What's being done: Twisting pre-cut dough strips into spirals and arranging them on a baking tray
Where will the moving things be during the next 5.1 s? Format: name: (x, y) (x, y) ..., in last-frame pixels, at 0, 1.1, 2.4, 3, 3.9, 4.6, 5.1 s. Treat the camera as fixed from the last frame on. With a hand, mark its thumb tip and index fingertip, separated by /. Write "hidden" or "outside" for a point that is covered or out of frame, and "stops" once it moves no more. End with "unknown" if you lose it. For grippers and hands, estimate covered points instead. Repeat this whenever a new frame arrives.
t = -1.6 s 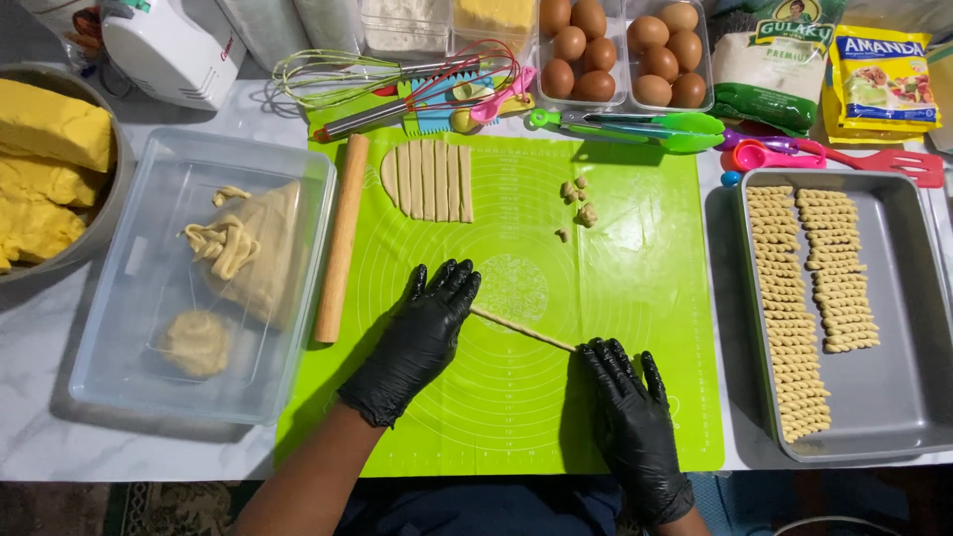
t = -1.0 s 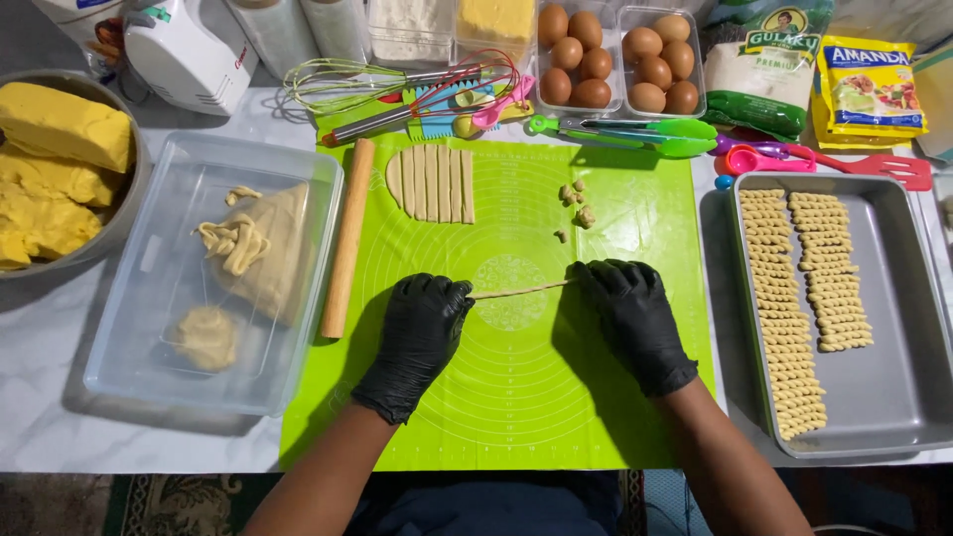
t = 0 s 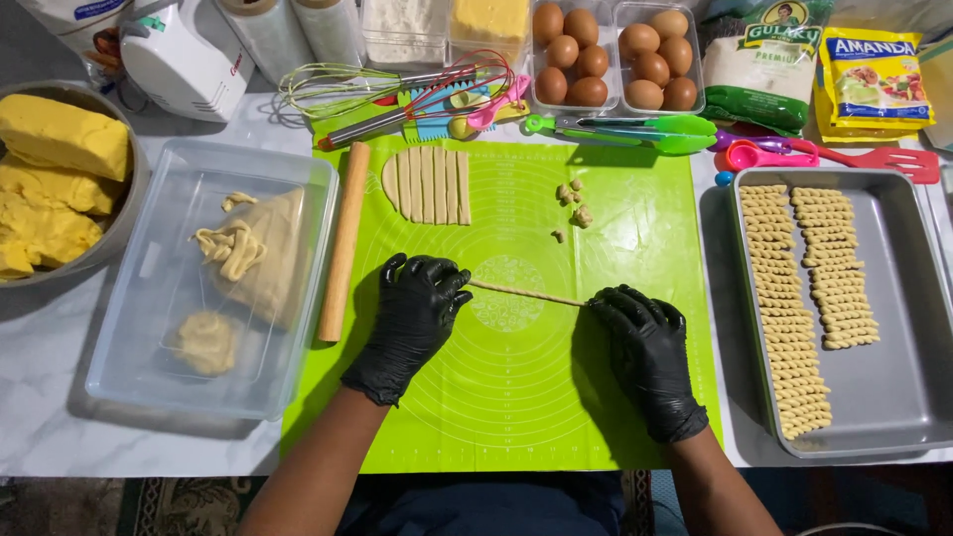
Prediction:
dough strip: (524, 293) (536, 322) (545, 323) (541, 308) (524, 302) stops
left hand: (464, 295)/(465, 286) (468, 308)/(482, 306) (538, 319)/(550, 329) (518, 320)/(516, 302) (493, 300)/(503, 296) (491, 310)/(497, 287) (490, 303)/(494, 306)
right hand: (615, 326)/(592, 308) (613, 319)/(604, 314) (579, 324)/(567, 316) (574, 313)/(567, 304) (552, 306)/(550, 298) stops

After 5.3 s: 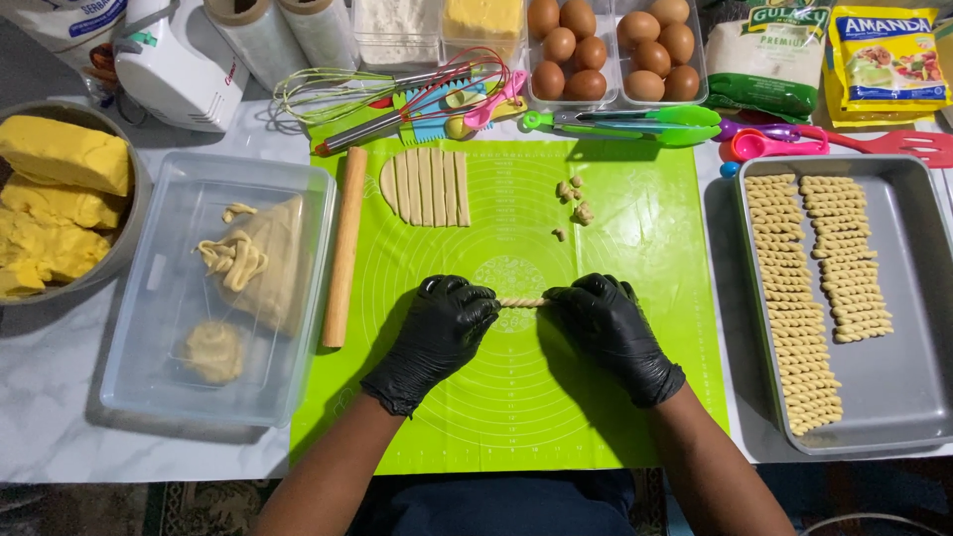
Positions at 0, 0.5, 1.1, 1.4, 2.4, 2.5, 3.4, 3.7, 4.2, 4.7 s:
teal plastic dough scraper: (628, 124) (628, 124) (628, 124) (628, 124) (646, 173) (607, 256) (602, 209) (638, 106) (625, 123) (625, 123)
left hand: (491, 313)/(491, 311) (494, 301)/(503, 277) (499, 299)/(500, 294) (506, 301)/(503, 304) (506, 314)/(546, 292) (513, 314)/(542, 295) (544, 306)/(518, 297) (506, 311)/(544, 287) (487, 309)/(517, 283) (487, 309)/(485, 312)
right hand: (550, 310)/(552, 301) (549, 313)/(550, 303) (556, 302)/(552, 294) (552, 304)/(547, 295) (667, 188)/(672, 181) (621, 273)/(632, 256) (613, 244)/(615, 204) (663, 126)/(663, 107) (579, 253)/(571, 240) (548, 311)/(542, 296)

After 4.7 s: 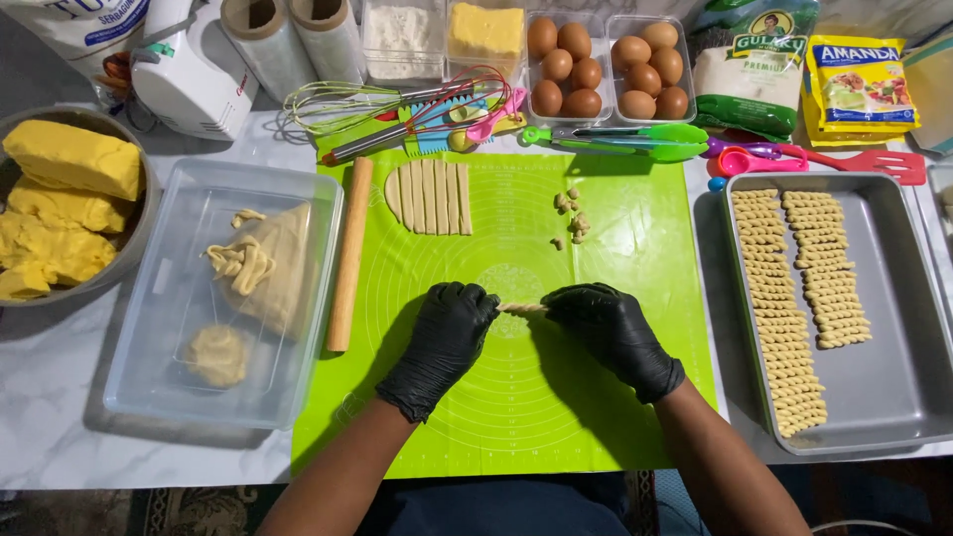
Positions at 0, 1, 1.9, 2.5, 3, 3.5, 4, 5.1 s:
dough strip: (521, 308) (657, 308) (853, 349) (849, 351) stops
left hand: (487, 314)/(485, 317) (626, 308)/(626, 304) (824, 348)/(823, 361) (808, 344)/(800, 363) (674, 313)/(673, 307) (518, 356)/(520, 340) (476, 357)/(477, 338) (418, 314)/(424, 298)
right hand: (547, 315)/(541, 300) (690, 324)/(699, 306) (881, 360)/(876, 347) (876, 348)/(875, 342) (847, 341)/(844, 324) (872, 365)/(874, 348) (885, 356)/(893, 345) (469, 174)/(470, 173)

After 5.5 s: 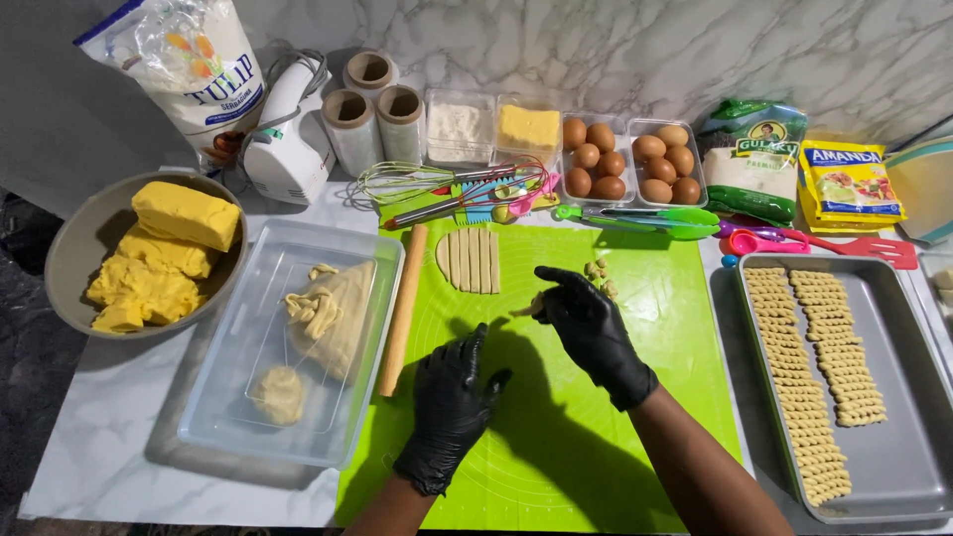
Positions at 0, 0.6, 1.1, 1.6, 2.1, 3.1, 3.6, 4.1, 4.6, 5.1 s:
dough strip: (529, 310) (553, 387) (550, 381) (549, 393) (549, 390) (549, 384) (568, 382) (571, 380) (572, 375) (557, 377)
left hand: (505, 372)/(483, 327) (523, 395)/(523, 388) (547, 417)/(546, 372) (532, 433)/(528, 383) (542, 423)/(541, 374) (541, 416)/(515, 360) (578, 418)/(565, 366) (583, 442)/(561, 365) (576, 427)/(550, 352) (542, 419)/(510, 349)
right hand: (549, 296)/(539, 271) (591, 392)/(584, 378) (558, 416)/(554, 368) (571, 438)/(570, 387) (551, 416)/(546, 371) (563, 434)/(581, 367) (573, 420)/(573, 369) (570, 427)/(581, 368) (585, 420)/(600, 364) (578, 430)/(604, 366)

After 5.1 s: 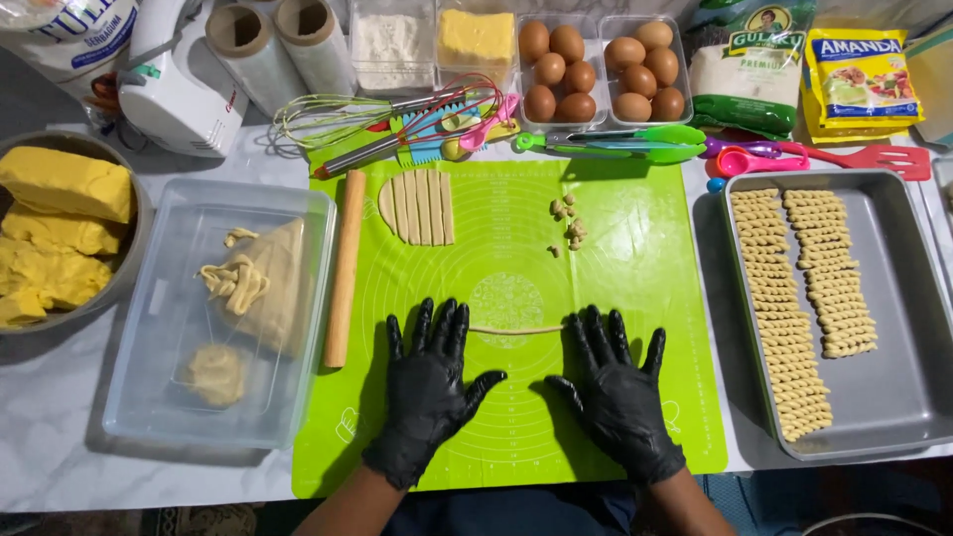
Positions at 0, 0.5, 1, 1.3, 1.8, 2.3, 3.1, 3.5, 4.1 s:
dough strip: (517, 331) (513, 329) (505, 339) (500, 333) (506, 333) (505, 328) (505, 303) stops
left hand: (503, 374)/(466, 303) (517, 369)/(469, 301) (493, 394)/(453, 320) (490, 374)/(437, 304) (467, 389)/(446, 333) (428, 325)/(445, 291) (424, 318)/(440, 279) (432, 366)/(451, 317) (435, 344)/(454, 308)
right hand: (543, 382)/(569, 314) (531, 382)/(558, 311) (546, 395)/(560, 331) (549, 386)/(559, 324) (553, 354)/(562, 296) (590, 351)/(573, 319) (598, 319)/(575, 295) (567, 321)/(566, 277) (575, 335)/(572, 294)

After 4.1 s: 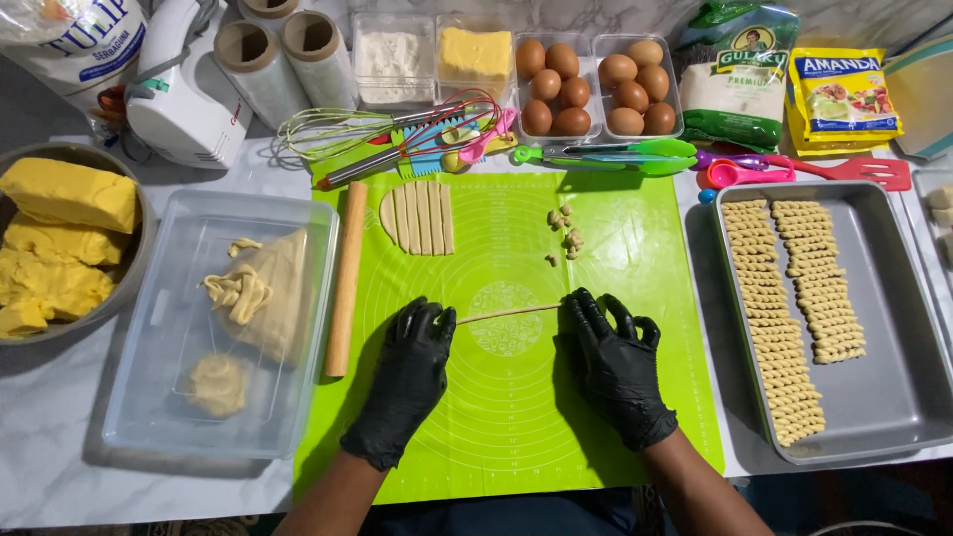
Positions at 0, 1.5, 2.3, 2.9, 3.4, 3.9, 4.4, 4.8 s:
dough strip: (509, 313) (507, 317) (516, 351) (533, 368) (545, 358) (565, 347) (546, 344) (514, 325)
left hand: (434, 354)/(453, 319) (429, 348)/(441, 329) (487, 358)/(482, 327) (488, 350)/(460, 253) (555, 374)/(528, 347) (537, 372)/(533, 350) (512, 350)/(510, 331) (491, 326)/(471, 333)
right hand: (573, 344)/(569, 304) (584, 307)/(580, 292) (556, 353)/(539, 337) (551, 365)/(521, 346) (556, 359)/(562, 336) (595, 353)/(596, 321) (581, 349)/(578, 334) (538, 326)/(538, 317)

